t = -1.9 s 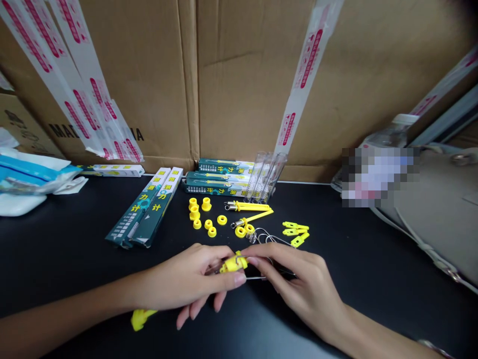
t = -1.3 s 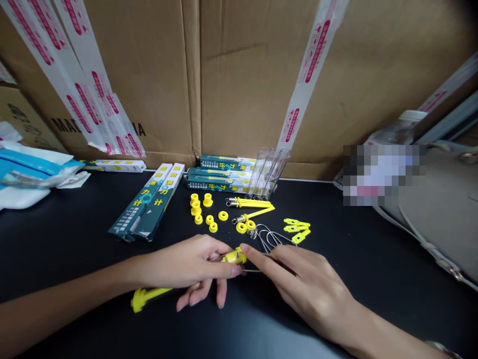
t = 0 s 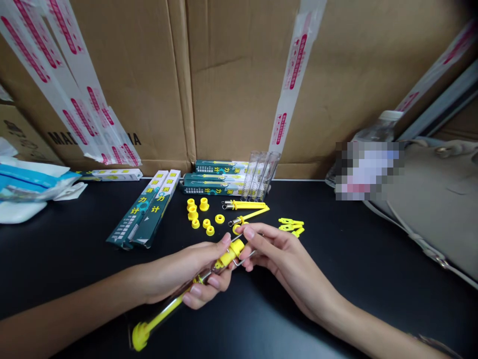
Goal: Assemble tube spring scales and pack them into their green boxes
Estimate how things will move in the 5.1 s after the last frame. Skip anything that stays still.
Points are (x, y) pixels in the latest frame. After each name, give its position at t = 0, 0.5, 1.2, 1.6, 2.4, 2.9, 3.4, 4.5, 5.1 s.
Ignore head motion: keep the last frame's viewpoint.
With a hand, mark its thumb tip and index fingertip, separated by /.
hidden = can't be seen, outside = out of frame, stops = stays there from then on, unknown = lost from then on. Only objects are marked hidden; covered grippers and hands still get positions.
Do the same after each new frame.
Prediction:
clear tube spring scale with yellow caps: (191, 289) (195, 294) (196, 297) (202, 299) (197, 296) (195, 298) (196, 300) (193, 293) (189, 297)
U-shaped metal wire handle: (243, 249) (246, 245) (261, 243) (264, 257) (257, 255) (252, 247) (251, 248) (247, 239) (250, 247)
left hand: (236, 232)/(232, 274) (234, 229)/(237, 271) (246, 262)/(242, 251) (241, 268)/(238, 276) (242, 261)/(239, 270) (244, 271)/(239, 273) (242, 252)/(243, 281) (239, 233)/(234, 265) (243, 238)/(235, 282)
right hand: (245, 230)/(234, 233) (247, 223)/(249, 238) (256, 222)/(259, 235) (243, 240)/(236, 237) (245, 229)/(233, 233) (246, 239)/(246, 251) (244, 234)/(241, 239) (248, 237)/(244, 253) (236, 245)/(243, 253)

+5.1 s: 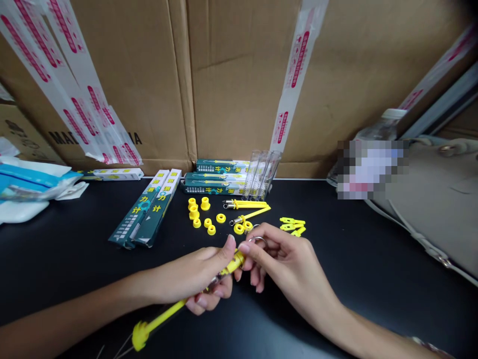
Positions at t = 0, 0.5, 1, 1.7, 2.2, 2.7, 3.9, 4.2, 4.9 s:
clear tube spring scale with yellow caps: (191, 296) (194, 292) (196, 274) (194, 265) (193, 269) (192, 270) (195, 269) stops
U-shaped metal wire handle: (252, 246) (251, 266) (262, 260) (255, 272) stops
left hand: (245, 237)/(236, 280) (255, 289)/(236, 277) (241, 275)/(238, 260) (234, 265)/(232, 251) (234, 267)/(234, 250) (235, 267)/(234, 252) (237, 269)/(235, 257) stops
right hand: (238, 245)/(245, 252) (247, 249)/(244, 259) (268, 247)/(263, 260) (257, 257)/(251, 264) (259, 259)/(252, 264) (253, 261)/(256, 273) (262, 267)/(255, 283) (256, 261)/(251, 273) (262, 262)/(245, 267)

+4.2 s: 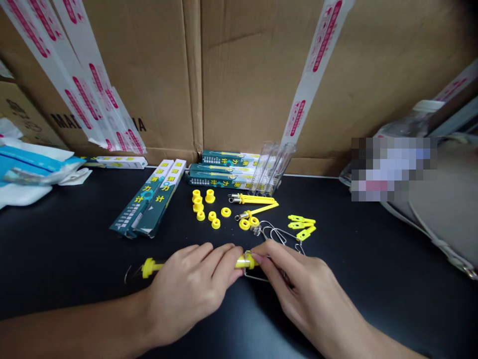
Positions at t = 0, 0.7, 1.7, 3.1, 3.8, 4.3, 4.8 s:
U-shaped metal wire handle: (258, 269) (259, 272) (270, 265) (259, 266) (257, 254) (255, 259) (260, 262)
left hand: (243, 267)/(240, 252) (239, 266)/(242, 252) (243, 262)/(239, 257) (230, 261)/(247, 240) (231, 254)/(241, 237) (231, 258)/(243, 242) (241, 268)/(238, 266)
right hand: (263, 259)/(257, 271) (270, 260)/(250, 264) (254, 251)/(254, 268) (257, 250)/(245, 254) (251, 252)/(253, 227) (247, 258)/(244, 237) (246, 269)/(234, 261)

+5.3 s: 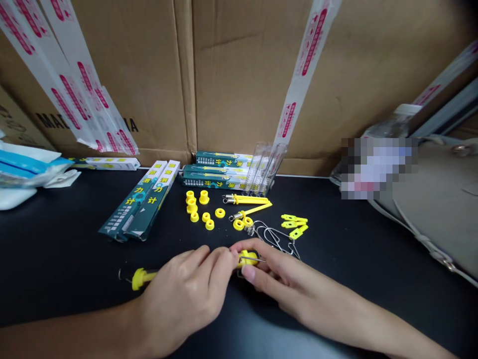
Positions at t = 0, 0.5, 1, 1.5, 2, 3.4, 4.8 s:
U-shaped metal wire handle: (252, 264) (250, 271) (250, 274) (256, 266) stops
left hand: (225, 261)/(231, 268) (222, 260)/(229, 263) (225, 263)/(230, 262) (225, 263)/(241, 251) (227, 266)/(240, 258) (235, 272)/(241, 263) (245, 279)/(240, 269)
right hand: (242, 264)/(229, 259) (245, 258)/(229, 251) (251, 265)/(232, 265) (243, 267)/(237, 242) (244, 280)/(246, 277) (248, 286)/(259, 284) (251, 283)/(253, 287)

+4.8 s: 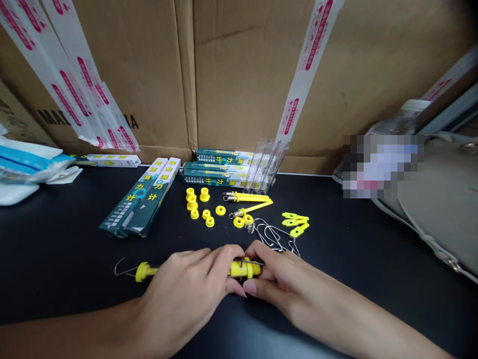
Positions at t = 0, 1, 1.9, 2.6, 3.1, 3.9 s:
left hand: (244, 276)/(239, 266) (246, 277)/(242, 255) (239, 276)/(249, 255) (236, 274)/(238, 270) (231, 270)/(235, 269) (246, 277)/(242, 260)
right hand: (251, 280)/(252, 284) (253, 276)/(256, 272) (254, 280)/(246, 266) (255, 281)/(247, 280) (252, 281)/(246, 282) (256, 278)/(248, 276)

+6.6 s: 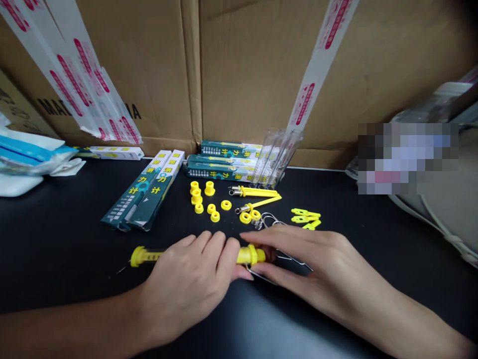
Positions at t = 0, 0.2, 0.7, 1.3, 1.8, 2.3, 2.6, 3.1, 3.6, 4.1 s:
clear tube spring scale with yellow caps: (198, 256) (200, 258) (199, 259) (198, 260) (196, 260) (197, 262) (193, 259) (191, 260) (193, 269) (192, 269)
U-shaped metal wire handle: (263, 275) (265, 279) (262, 275) (263, 277) (264, 272) (266, 269) (262, 258) (261, 250) (261, 259) (257, 262)
left hand: (252, 266)/(228, 261) (253, 270)/(230, 267) (248, 266)/(227, 268) (241, 278)/(236, 244) (240, 271)/(226, 262) (244, 266)/(238, 259) (241, 252)/(237, 253) (241, 248)/(235, 255) (239, 258)/(233, 264) (238, 259)/(232, 267)
right hand: (259, 263)/(240, 239) (256, 269)/(246, 259) (262, 267)/(247, 259) (248, 265)/(240, 260) (248, 261)/(236, 237) (251, 258)/(242, 233) (265, 236)/(247, 238) (254, 245)/(253, 244) (258, 248)/(254, 262) (263, 257)/(254, 263)

